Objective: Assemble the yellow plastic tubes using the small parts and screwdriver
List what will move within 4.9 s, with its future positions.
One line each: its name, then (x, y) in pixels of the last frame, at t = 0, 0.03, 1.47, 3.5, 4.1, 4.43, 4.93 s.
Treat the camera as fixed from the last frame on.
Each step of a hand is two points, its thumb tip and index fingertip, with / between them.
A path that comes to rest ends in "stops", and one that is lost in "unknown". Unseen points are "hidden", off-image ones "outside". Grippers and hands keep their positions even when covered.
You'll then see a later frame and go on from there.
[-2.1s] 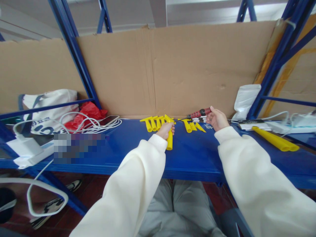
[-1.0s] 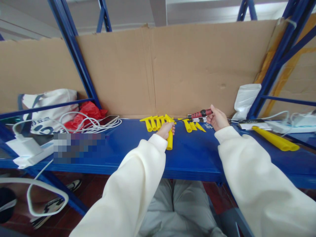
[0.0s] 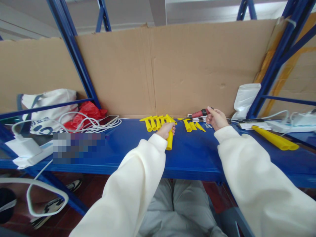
red and black screwdriver: (198, 115) (199, 115) (203, 114) (185, 133) stops
right hand: (205, 105)/(211, 111) (205, 105)/(211, 111) (210, 103)/(217, 109) (194, 128)/(197, 130) (213, 128)/(207, 126) (212, 129)/(206, 126) (209, 128)/(206, 128)

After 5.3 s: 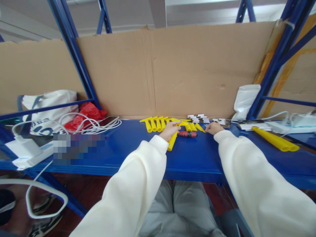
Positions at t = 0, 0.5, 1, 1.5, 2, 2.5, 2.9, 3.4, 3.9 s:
right hand: (206, 130)/(205, 132) (194, 120)/(194, 122) (189, 122)/(190, 124) (187, 122)/(189, 123) (185, 122)/(188, 121) (185, 123)/(188, 123) (185, 121)/(188, 122) (185, 121)/(188, 119) (187, 121)/(188, 118)

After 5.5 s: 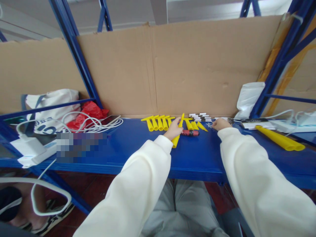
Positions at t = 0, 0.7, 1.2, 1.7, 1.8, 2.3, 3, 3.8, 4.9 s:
left hand: (181, 129)/(182, 117) (182, 129)/(182, 117) (182, 129)/(182, 117) (183, 128)/(181, 117) (183, 126)/(181, 115) (189, 129)/(189, 116) (190, 129)/(189, 116) (187, 123)/(185, 113) (180, 123)/(175, 116)
right hand: (213, 126)/(211, 127) (211, 127)/(210, 129) (213, 127)/(210, 129) (211, 124)/(208, 125) (208, 122)/(205, 122) (192, 118)/(193, 118) (190, 118)/(193, 117) (190, 118)/(192, 117) (195, 138)/(199, 135)

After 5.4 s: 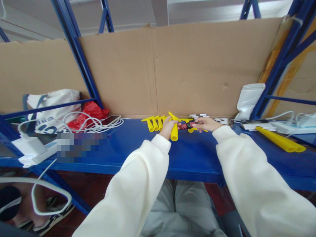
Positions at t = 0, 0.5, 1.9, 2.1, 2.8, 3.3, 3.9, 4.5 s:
red and black screwdriver: (185, 126) (195, 117) (205, 109) (205, 109) (205, 109) (205, 110) (203, 112) (201, 110)
left hand: (178, 121)/(173, 113) (179, 123)/(174, 116) (181, 127)/(179, 120) (182, 127)/(181, 120) (182, 128)/(180, 121) (182, 129)/(180, 121) (180, 128)/(178, 120) (180, 127)/(176, 120)
right hand: (189, 126)/(194, 126) (200, 107)/(204, 110) (218, 98)/(221, 104) (218, 98)/(222, 104) (218, 98)/(221, 104) (218, 98)/(221, 104) (213, 102)/(217, 105) (212, 99)/(216, 106)

